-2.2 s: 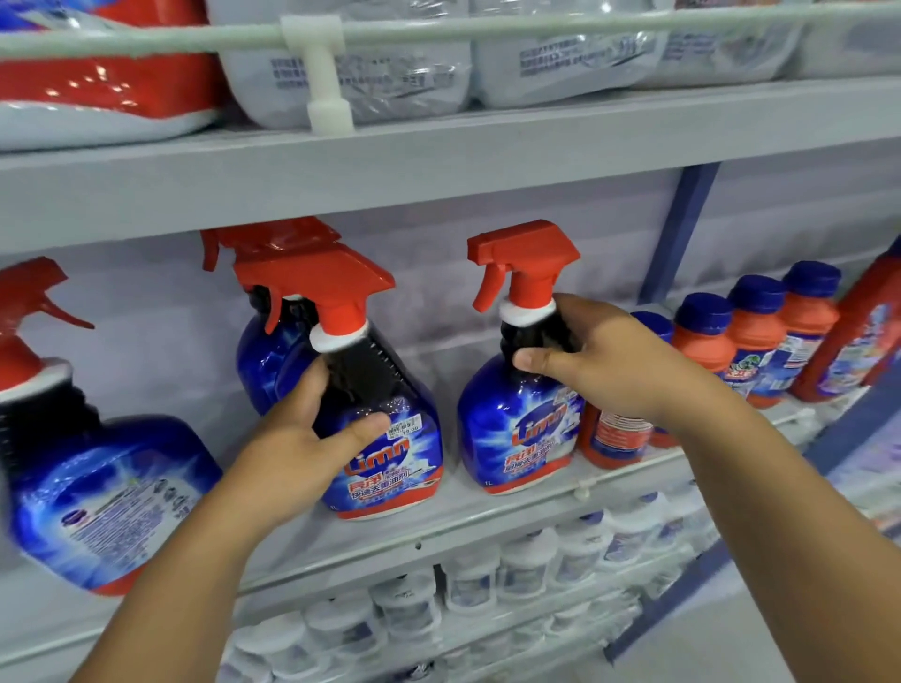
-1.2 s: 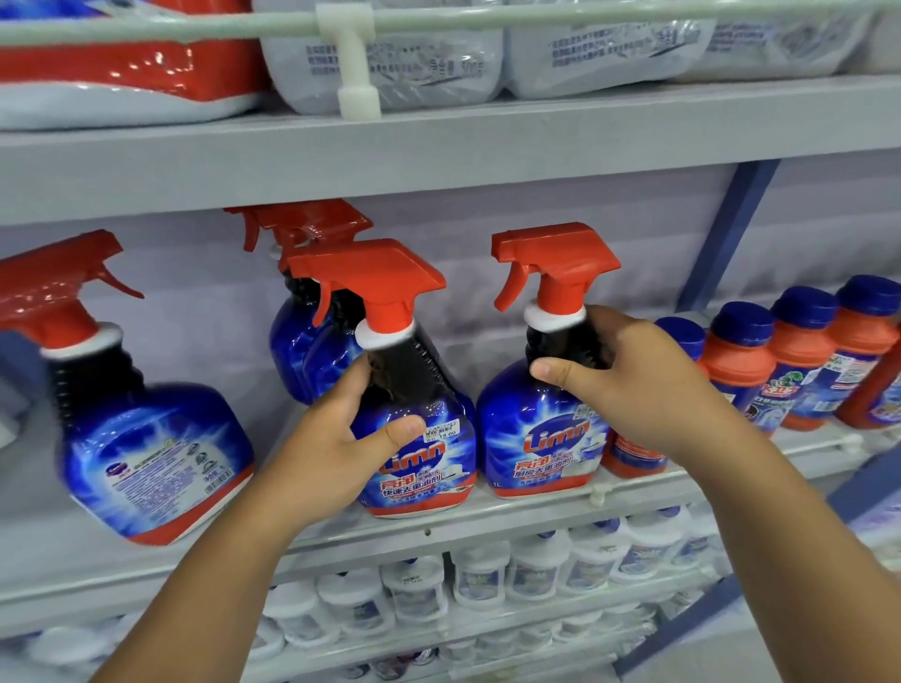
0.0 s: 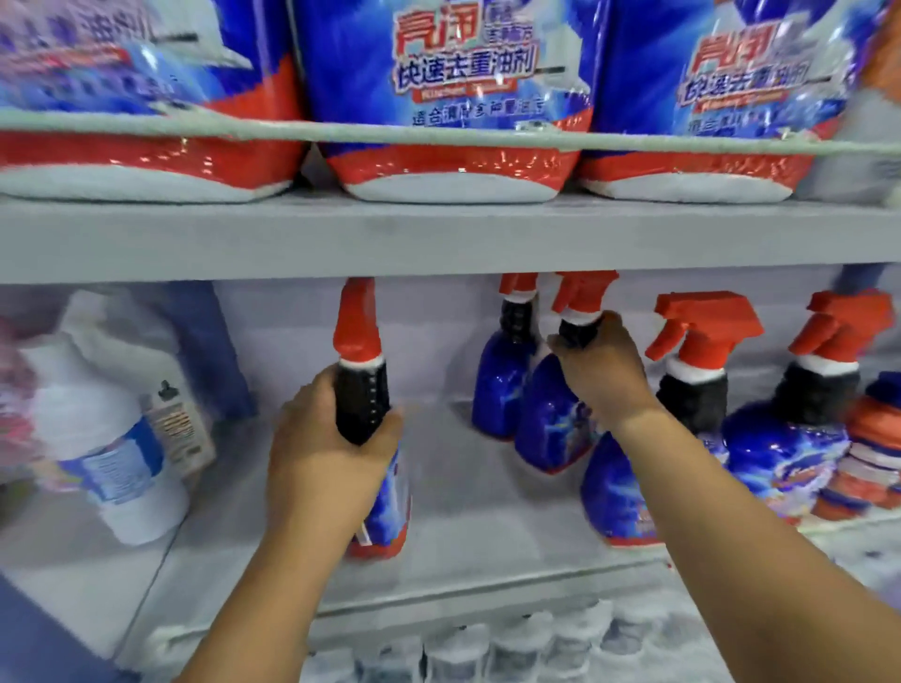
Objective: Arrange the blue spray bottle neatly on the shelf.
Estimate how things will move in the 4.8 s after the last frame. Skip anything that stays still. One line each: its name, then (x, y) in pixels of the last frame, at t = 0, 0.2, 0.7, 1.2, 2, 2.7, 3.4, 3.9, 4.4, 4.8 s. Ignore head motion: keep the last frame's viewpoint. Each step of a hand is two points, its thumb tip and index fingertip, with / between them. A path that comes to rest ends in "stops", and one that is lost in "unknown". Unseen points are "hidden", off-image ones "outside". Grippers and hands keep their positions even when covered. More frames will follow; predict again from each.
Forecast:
blue spray bottle with red trigger: (369, 437) (356, 437) (363, 468) (406, 467) (401, 459) (401, 459) (401, 459) (401, 459) (393, 461) (396, 465)
blue spray bottle with red trigger: (560, 387) (537, 404) (516, 445) (544, 451) stops
blue spray bottle with red trigger: (507, 363) (507, 363) (507, 363) (507, 363) (507, 363) (400, 392) (269, 426) (231, 484) (229, 475) (240, 482)
left hand: (394, 411)/(360, 395) (387, 404)/(358, 399) (395, 461)/(344, 434) (431, 454)/(406, 426) (338, 373)/(355, 405) unknown
right hand: (552, 338)/(580, 335) (517, 360)/(554, 353) (498, 417)/(508, 383) (523, 422)/(551, 400) (525, 428)/(548, 400) (524, 427)/(543, 394) (526, 422)/(548, 397) (473, 449)/(472, 405) (387, 432)/(406, 404) (396, 438)/(399, 392)

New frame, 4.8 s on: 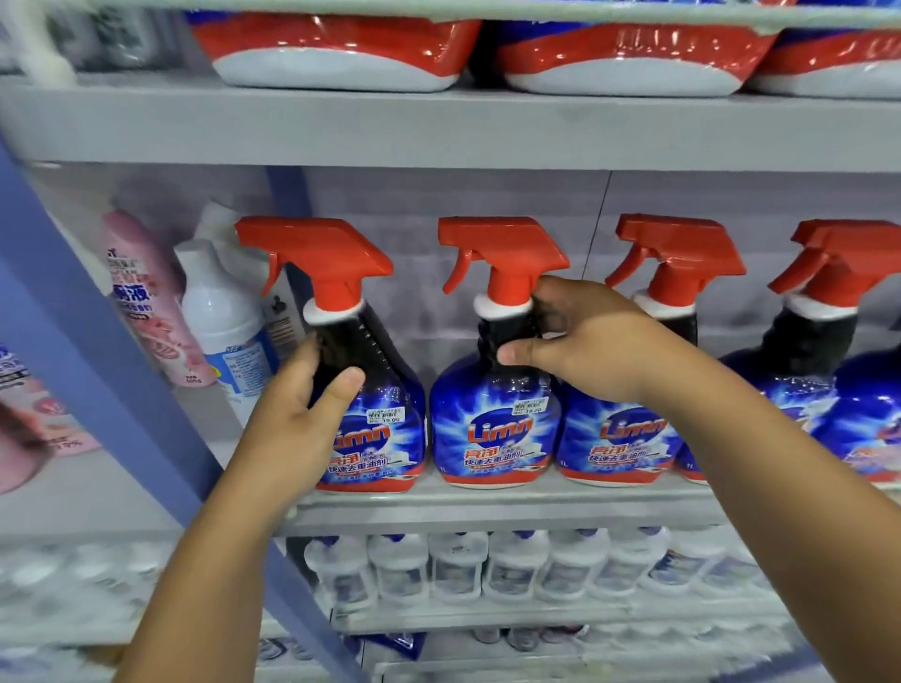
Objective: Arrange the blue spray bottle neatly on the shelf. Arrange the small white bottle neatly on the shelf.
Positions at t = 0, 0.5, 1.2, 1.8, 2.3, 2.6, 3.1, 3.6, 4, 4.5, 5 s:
blue spray bottle with red trigger: (496, 380) (497, 382) (509, 386) (510, 385) (500, 382) (497, 381) (497, 382) (488, 409) stops
blue spray bottle with red trigger: (633, 383) (633, 383) (636, 383) (635, 385) (630, 407) stops
blue spray bottle with red trigger: (358, 383) (361, 380) (366, 381) (366, 381) (360, 386) (363, 386) (366, 385) (367, 404) stops
small white bottle with blue label: (229, 331) (229, 331) (229, 331) (229, 331) (229, 331) (229, 331) (229, 331) (229, 331) (229, 331) (229, 331) (220, 350)
left hand: (357, 371)/(360, 346) (360, 365)/(363, 334) (529, 348)/(475, 286) (506, 357)/(499, 329) (385, 347)/(366, 340) (391, 351)/(369, 342) (390, 377)/(356, 348) (207, 585)/(183, 537) outside outside outside
right hand: (499, 355)/(501, 313) (499, 354)/(499, 313) (651, 354)/(660, 325) (650, 359)/(654, 327) (492, 376)/(500, 308) (503, 369)/(508, 332) (500, 375)/(505, 322) (452, 518)/(482, 447) outside/(189, 592) (21, 534)/(17, 496) (157, 358)/(218, 346)

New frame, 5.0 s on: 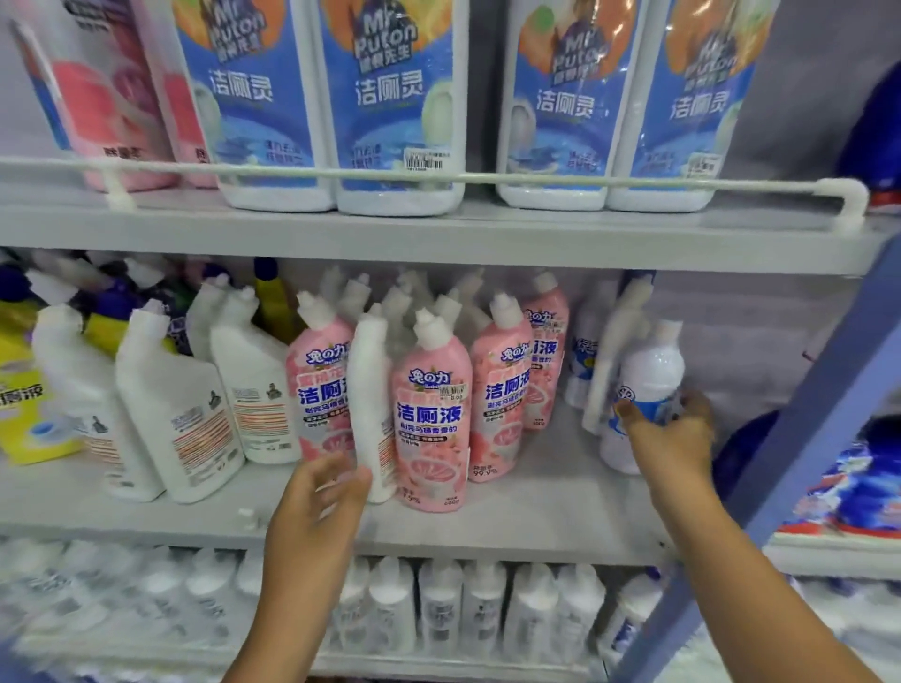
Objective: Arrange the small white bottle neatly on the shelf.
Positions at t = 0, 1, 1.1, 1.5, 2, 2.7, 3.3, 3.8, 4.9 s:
small white bottle with blue label: (643, 399) (542, 441) (540, 442) (525, 450) (520, 449) (512, 447) (498, 475) (66, 673) outside
small white bottle with blue label: (587, 352) (587, 352) (587, 352) (587, 352) (587, 352) (589, 365) (593, 463) (331, 546) outside
white angled-neck cleaner bottle: (615, 352) (615, 352) (619, 359) (625, 354) (660, 354) (657, 361) (657, 361) hidden hidden
left hand: (365, 469)/(354, 456) (579, 475)/(533, 409) (579, 479)/(528, 409) (556, 500)/(518, 417) (549, 509)/(510, 421) (538, 502)/(500, 413) (526, 527)/(494, 451) outside/(85, 660) outside
right hand: (615, 402)/(651, 396) (591, 398)/(610, 383) (599, 384)/(625, 382) (579, 378)/(628, 369) (573, 376)/(609, 367) (558, 390)/(584, 376) (558, 514)/(583, 465) (292, 639)/(321, 547) outside

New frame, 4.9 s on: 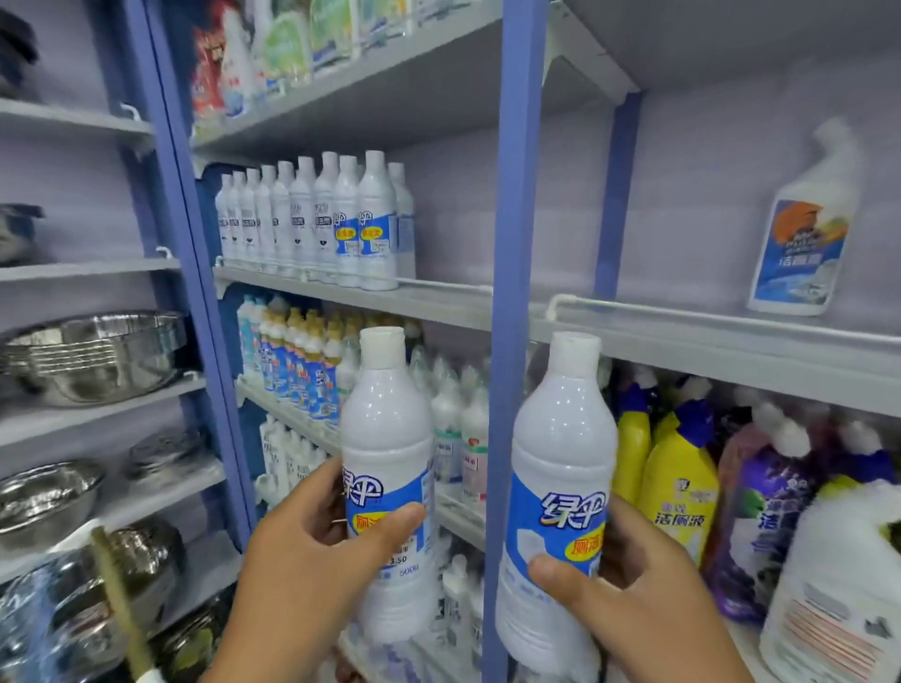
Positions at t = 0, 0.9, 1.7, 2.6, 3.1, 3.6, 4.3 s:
small white bottle with blue label: (387, 486) (349, 275) (421, 210) (412, 227) (401, 227) stops
small white bottle with blue label: (559, 504) (417, 302) (479, 215) (463, 229) (460, 231) stops
left hand: (419, 521)/(396, 472) (348, 293)/(363, 273) (431, 211)/(424, 209) (423, 158)/(408, 165) (409, 158)/(396, 160) (416, 161)/(401, 168) (404, 151)/(393, 139)
right hand: (513, 595)/(536, 495) (358, 341)/(398, 293) (442, 224)/(458, 227) (427, 149)/(453, 156) (427, 155)/(451, 161) (419, 156)/(441, 157) (420, 155)/(439, 163)

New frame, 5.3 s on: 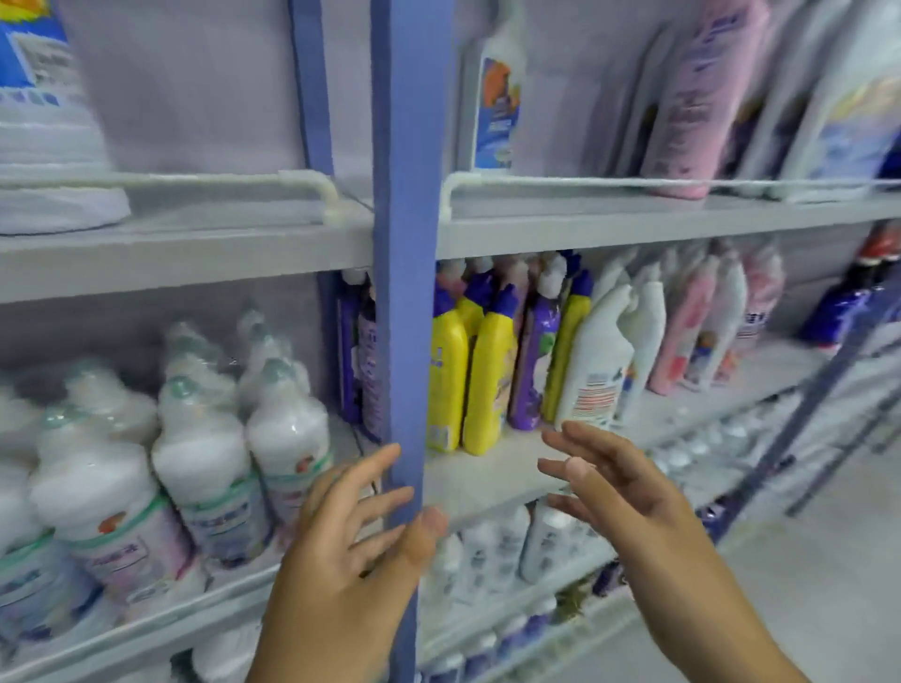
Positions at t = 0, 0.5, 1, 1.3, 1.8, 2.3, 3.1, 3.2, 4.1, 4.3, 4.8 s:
pink toilet cleaner bottle: (753, 317) (753, 317) (753, 317) (753, 317) (753, 317) (770, 311) (810, 289) (801, 286) (850, 255) stops
pink toilet cleaner bottle: hidden hidden hidden hidden (775, 284) (775, 284) (775, 284) (775, 284) (830, 290) (820, 290) (840, 275)
white angled-neck cleaner bottle: (718, 324) (718, 324) (718, 324) (718, 324) (718, 324) (718, 324) (722, 323) (722, 321) (735, 329) (758, 322) (763, 314)
left hand: (446, 540)/(411, 452) (774, 475)/(720, 429) (889, 422)/(839, 390) (790, 382)/(754, 365) (729, 344)/(689, 330) (732, 341)/(713, 328) (740, 336)/(727, 326) (740, 337)/(730, 327) (752, 350)/(738, 337) (767, 340)/(754, 323) (723, 324)/(703, 311)
right hand: (558, 460)/(560, 432) outside/(890, 448) outside outside/(881, 382) (808, 323)/(794, 314) (754, 330)/(747, 309) (777, 309)/(777, 295) (767, 309)/(769, 294) (794, 313)/(809, 299) (787, 311)/(799, 298) (767, 323)/(765, 300)

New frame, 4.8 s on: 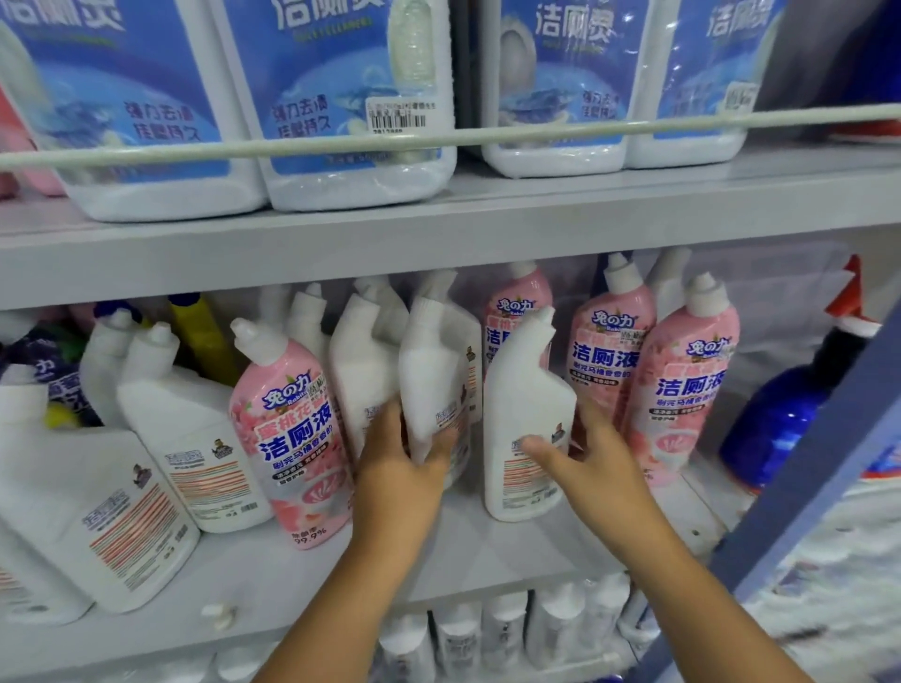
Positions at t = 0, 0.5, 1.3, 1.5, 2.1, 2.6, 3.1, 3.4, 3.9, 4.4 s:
pink toilet cleaner bottle: (293, 437) (293, 437) (339, 431) (468, 418) (538, 392) stops
white angled-neck cleaner bottle: (528, 423) (628, 421) (625, 405) stops
white angled-neck cleaner bottle: (434, 380) (524, 377) (485, 354) stops
white angled-neck cleaner bottle: (363, 377) (363, 377) (363, 377) (363, 377) (365, 390) (273, 449) (214, 467) (149, 486) (125, 487) (113, 497)
white angled-neck cleaner bottle: hidden hidden hidden hidden hidden (372, 370) (376, 370) (349, 447) (245, 442) (240, 441)
left hand: (448, 429)/(421, 400) (528, 401)/(509, 379) (364, 456)/(334, 423) (481, 445)/(454, 401) (380, 344)/(325, 307) (295, 432)/(256, 414) (253, 480)/(203, 458) (197, 495)/(135, 480) (170, 520)/(77, 501) (295, 511)/(275, 476)
right hand: (525, 445)/(542, 394) (634, 440)/(655, 411) (484, 470)/(485, 453) (518, 446)/(531, 417) (516, 437)/(532, 404) (375, 303)/(390, 283) (375, 344)/(389, 324) (343, 407)/(346, 370) (251, 424)/(255, 388) (395, 299)/(433, 303)

